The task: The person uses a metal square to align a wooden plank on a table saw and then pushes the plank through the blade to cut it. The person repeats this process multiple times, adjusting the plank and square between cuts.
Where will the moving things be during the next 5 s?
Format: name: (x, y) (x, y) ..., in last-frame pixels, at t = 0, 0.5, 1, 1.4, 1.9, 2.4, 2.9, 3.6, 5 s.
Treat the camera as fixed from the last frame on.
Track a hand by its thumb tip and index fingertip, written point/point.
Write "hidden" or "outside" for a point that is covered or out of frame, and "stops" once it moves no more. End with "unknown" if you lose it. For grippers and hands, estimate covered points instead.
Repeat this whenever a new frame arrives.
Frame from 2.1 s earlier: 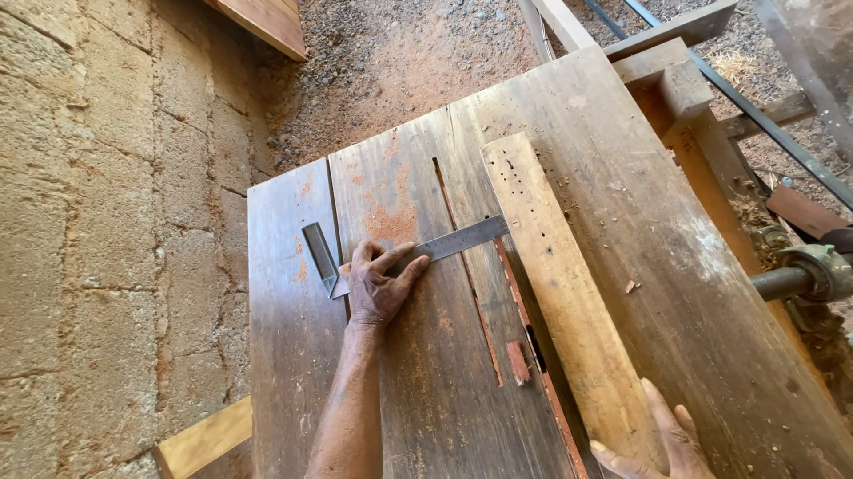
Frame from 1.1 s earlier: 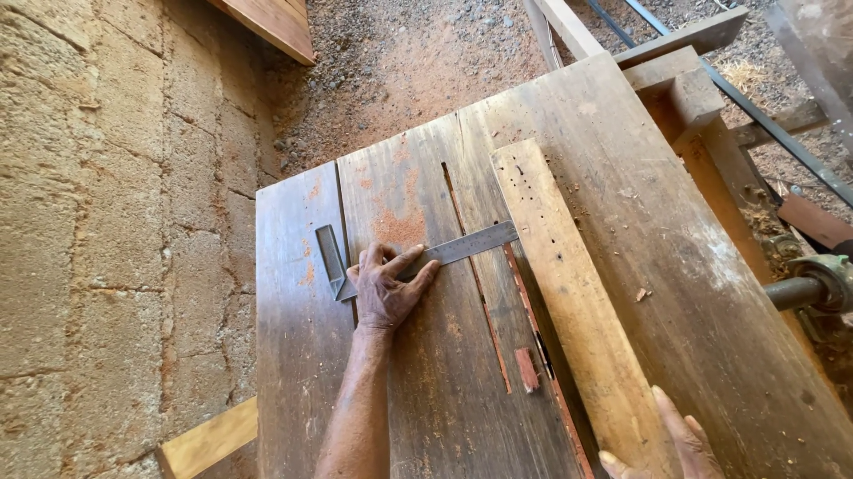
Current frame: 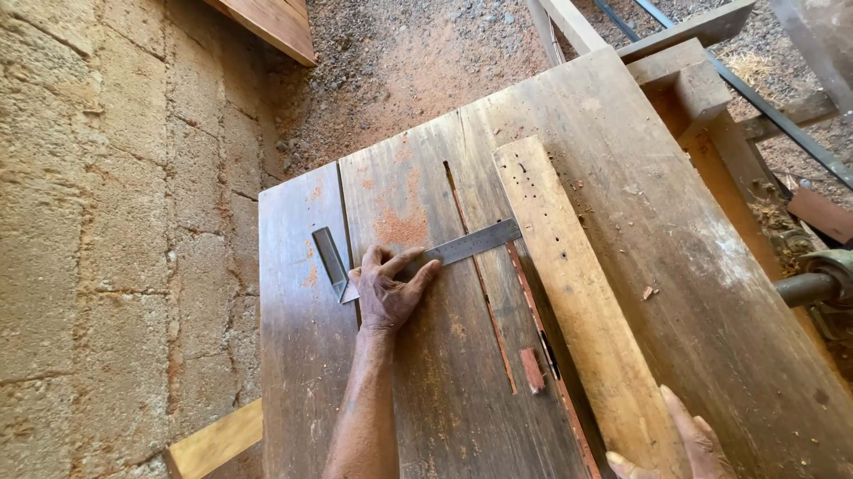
metal try square: (433, 257) (432, 255) (433, 255) (432, 256) (432, 252) (433, 251) (418, 259) (406, 336) (406, 348)
light wooden plank with holes: (584, 307) (584, 306) (586, 305) (582, 307) (578, 303) (578, 305) (590, 314) (628, 336) (643, 341)
left hand: (437, 271)/(419, 252) (437, 269)/(419, 251) (438, 268)/(420, 251) (437, 268)/(420, 251) (435, 267)/(420, 249) (434, 265)/(421, 246) (420, 272)/(404, 256) (405, 367)/(393, 344) outside
right hand: (616, 454)/(655, 400) (618, 459)/(661, 398) (617, 461)/(662, 402) (625, 474)/(630, 445) (621, 473)/(611, 459) (625, 476)/(629, 401) (632, 478)/(641, 409) (647, 473)/(645, 401) (649, 451)/(654, 384)

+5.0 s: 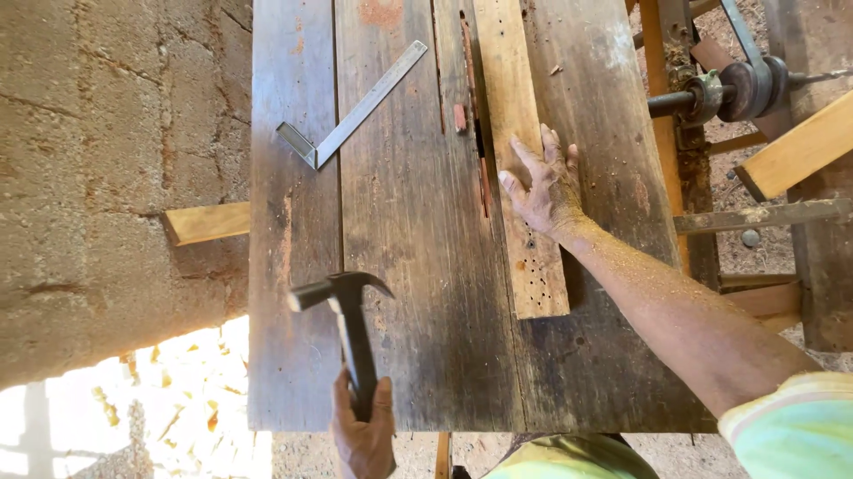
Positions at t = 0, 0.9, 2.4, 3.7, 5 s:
metal try square: (353, 121) (353, 121) (374, 192) (384, 191) (386, 195)
light wooden plank with holes: (513, 100) (509, 94) (501, 95) (504, 117) (498, 126)
claw hammer: (353, 333) (336, 347) stops
left hand: (381, 386)/(357, 362) (347, 153)/(315, 119) (359, 206)/(365, 191) (366, 197)/(377, 186) (367, 202)/(377, 187)
right hand: (504, 179)/(517, 139) (502, 178)/(513, 136) (494, 163)/(508, 125) (495, 165)/(504, 127) (486, 342)/(539, 269)

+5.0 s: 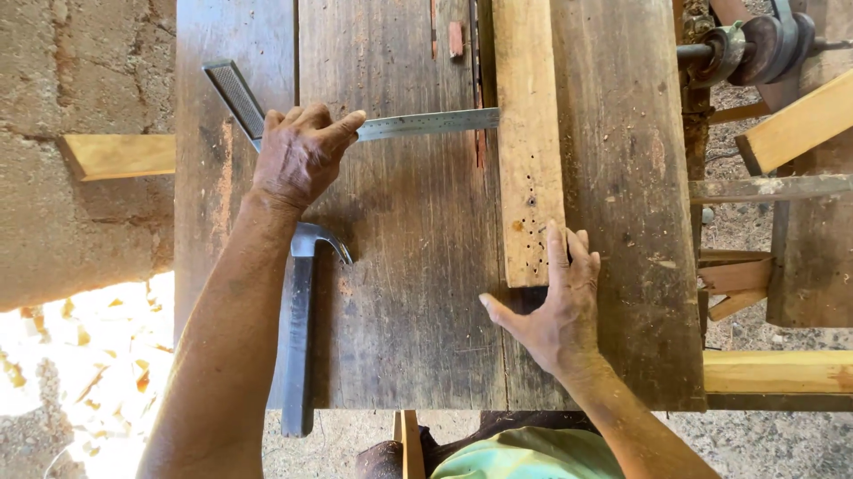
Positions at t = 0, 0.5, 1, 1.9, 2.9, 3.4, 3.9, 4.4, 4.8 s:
right hand: (484, 309)/(554, 228) (501, 282)/(574, 220) (502, 281)/(569, 220) (503, 279)/(564, 221) (504, 280)/(569, 221) (504, 282)/(566, 221) (504, 281)/(568, 222) (574, 196)/(582, 156) (517, 106)/(518, 66)

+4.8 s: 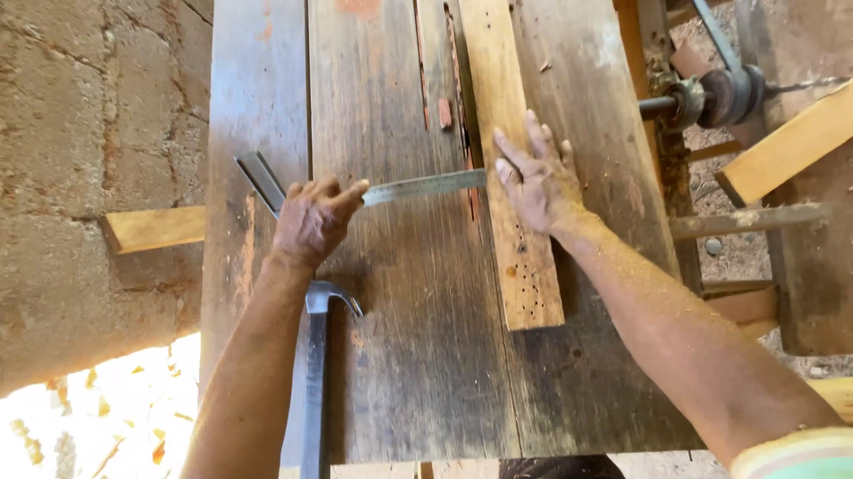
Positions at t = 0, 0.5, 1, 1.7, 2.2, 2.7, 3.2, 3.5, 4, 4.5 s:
metal try square: (376, 194) (373, 196) (373, 197) (375, 208) (297, 114) (353, 57) stops
left hand: (352, 204)/(366, 186) (352, 203)/(365, 186) (350, 206)/(364, 190) (352, 215)/(366, 208) (282, 132)/(280, 112) (336, 60)/(344, 49) (338, 65)/(348, 54) stops
right hand: (500, 167)/(497, 134) (496, 162)/(495, 133) (499, 163)/(495, 137) (499, 171)/(493, 141) (495, 177)/(492, 146) (495, 184)/(492, 153) stops

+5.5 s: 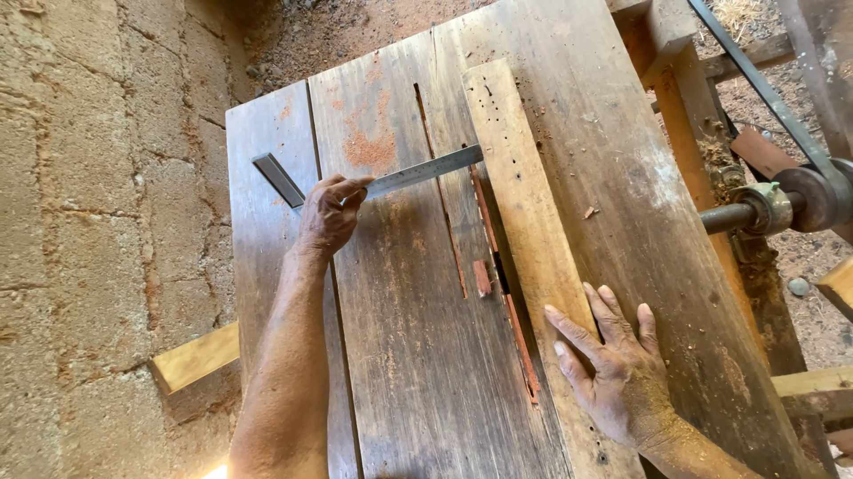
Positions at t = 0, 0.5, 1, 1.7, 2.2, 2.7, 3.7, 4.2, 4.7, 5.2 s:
metal try square: (378, 186) (378, 191) (379, 183) (371, 189) (379, 386) (406, 410) (412, 406) (411, 390) (413, 383) (413, 375)
light wooden plank with holes: (538, 247) (537, 248) (536, 244) (533, 245) (545, 258) (554, 278) (555, 288) (555, 295) stops
left hand: (365, 192)/(373, 182) (360, 198)/(369, 187) (358, 187)/(370, 181) (353, 195)/(363, 183) (368, 395)/(366, 383) (396, 420)/(395, 411) (402, 412)/(401, 404) (401, 395)/(399, 388) (402, 389)/(402, 381) (402, 381)/(403, 374)

